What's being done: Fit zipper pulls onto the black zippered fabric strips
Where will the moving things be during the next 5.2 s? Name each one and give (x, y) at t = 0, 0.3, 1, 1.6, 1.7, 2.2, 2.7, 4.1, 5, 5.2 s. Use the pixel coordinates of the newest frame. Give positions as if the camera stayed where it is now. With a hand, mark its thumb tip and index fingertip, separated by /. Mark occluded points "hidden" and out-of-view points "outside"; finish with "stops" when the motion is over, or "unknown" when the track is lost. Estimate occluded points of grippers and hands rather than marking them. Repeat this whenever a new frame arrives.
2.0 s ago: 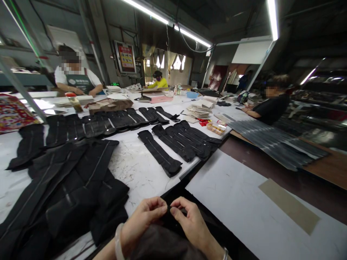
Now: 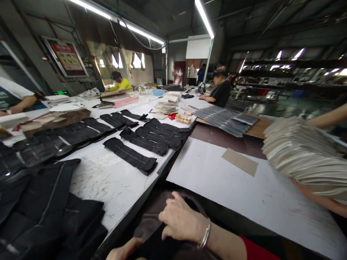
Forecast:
black zippered fabric strip: (155, 242) (158, 237) (165, 217) (169, 219) (169, 218) (168, 218) (165, 219) (147, 206) (154, 206) (153, 205)
right hand: (158, 241)/(167, 225) (162, 221)/(165, 219) (168, 198)/(171, 202) (168, 194)/(169, 198) (168, 194)/(169, 197) (169, 199)/(167, 196) (171, 195)/(169, 201) (157, 150)/(159, 157) (162, 187)/(162, 194) (160, 187)/(161, 194)

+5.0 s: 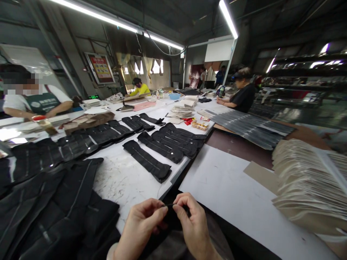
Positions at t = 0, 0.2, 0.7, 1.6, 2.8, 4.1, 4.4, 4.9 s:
black zippered fabric strip: (168, 225) (167, 224) (159, 225) (150, 233) (178, 230) (160, 228) (160, 231) (156, 227)
left hand: (169, 207)/(166, 212) (166, 205)/(165, 215) (160, 204)/(160, 209) (158, 209)/(157, 217) (162, 205)/(162, 210) (152, 212)/(154, 192) (150, 214)/(153, 208) (153, 215)/(148, 214)
right hand: (177, 204)/(177, 212) (176, 204)/(176, 212) (173, 211)/(176, 210) (173, 217)/(176, 195) (190, 230)/(197, 244) (167, 213)/(176, 229) (167, 215)/(173, 232) (161, 222)/(161, 207)

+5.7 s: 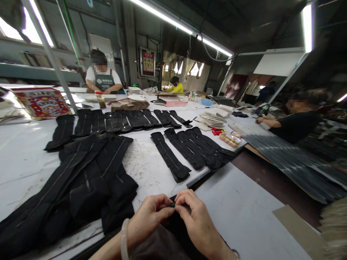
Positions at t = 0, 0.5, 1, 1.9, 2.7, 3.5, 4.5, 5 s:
black zippered fabric strip: (178, 230) (183, 235) (171, 230) (172, 245) (167, 245) (152, 238) (151, 238) (142, 253)
left hand: (177, 210)/(173, 213) (175, 214)/(169, 215) (161, 206)/(156, 208) (155, 226)/(159, 223) (149, 226)/(155, 222) (147, 225)/(150, 207) unknown
right hand: (181, 206)/(178, 211) (174, 211)/(174, 211) (172, 216)/(168, 212) (164, 232)/(158, 231) (157, 227)/(155, 233) (152, 217)/(151, 229) (163, 232)/(166, 235) outside

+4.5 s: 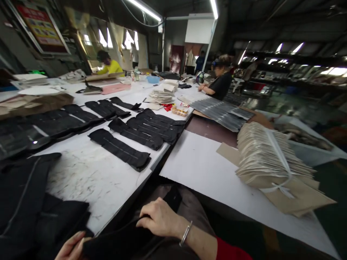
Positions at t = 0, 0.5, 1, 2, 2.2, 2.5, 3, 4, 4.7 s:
black zippered fabric strip: (125, 238) outside outside outside stops
black zippered fabric strip: (119, 148) (119, 148) (119, 148) (115, 167) (101, 194) (103, 216) (132, 230) (139, 234) (144, 231)
right hand: (133, 226)/(138, 225) (143, 246)/(151, 248) (12, 216)/(22, 220) (113, 161)/(117, 162) (103, 194)/(104, 186) (125, 219)/(125, 206) (144, 210)/(144, 206) (143, 212)/(144, 215) (145, 208)/(145, 213)

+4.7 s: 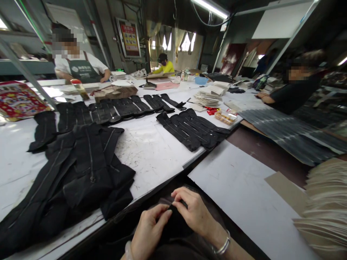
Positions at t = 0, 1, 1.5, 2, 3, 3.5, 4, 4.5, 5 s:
black zippered fabric strip: (172, 222) (176, 218) (179, 221) (162, 208) (133, 214) (123, 215) (94, 204) (168, 216) (183, 226)
left hand: (172, 209)/(173, 218) (176, 205)/(177, 207) (179, 206)/(172, 209) (162, 198)/(159, 200) (140, 205)/(141, 212) (134, 203)/(137, 207) (88, 188)/(88, 199) (149, 193)/(150, 190) (168, 198)/(168, 201)
right hand: (176, 202)/(175, 207) (182, 200)/(182, 204) (177, 203)/(176, 203) (167, 196)/(168, 190) (152, 199)/(151, 205) (148, 200)/(144, 207) (131, 208)/(136, 206) (177, 209)/(181, 220) (185, 220)/(180, 217)

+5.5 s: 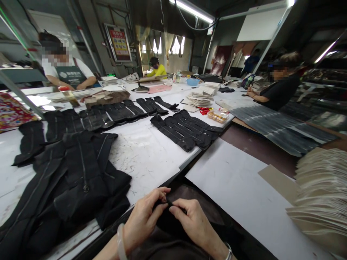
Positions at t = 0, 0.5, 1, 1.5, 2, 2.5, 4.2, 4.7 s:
black zippered fabric strip: (173, 224) (168, 216) (162, 216) (166, 215) (174, 218) (179, 219) (154, 236) (174, 226)
left hand: (163, 203)/(166, 206) (164, 202)/(163, 200) (163, 201)/(161, 200) (165, 202)/(162, 202) (163, 206)/(165, 207) (161, 201)/(160, 204) unknown
right hand: (171, 206)/(172, 220) (172, 203)/(170, 210) (172, 212)/(161, 206) (171, 198)/(164, 201) (169, 200)/(166, 201) (163, 200)/(163, 195) (158, 235)/(162, 237) (185, 211)/(181, 207)

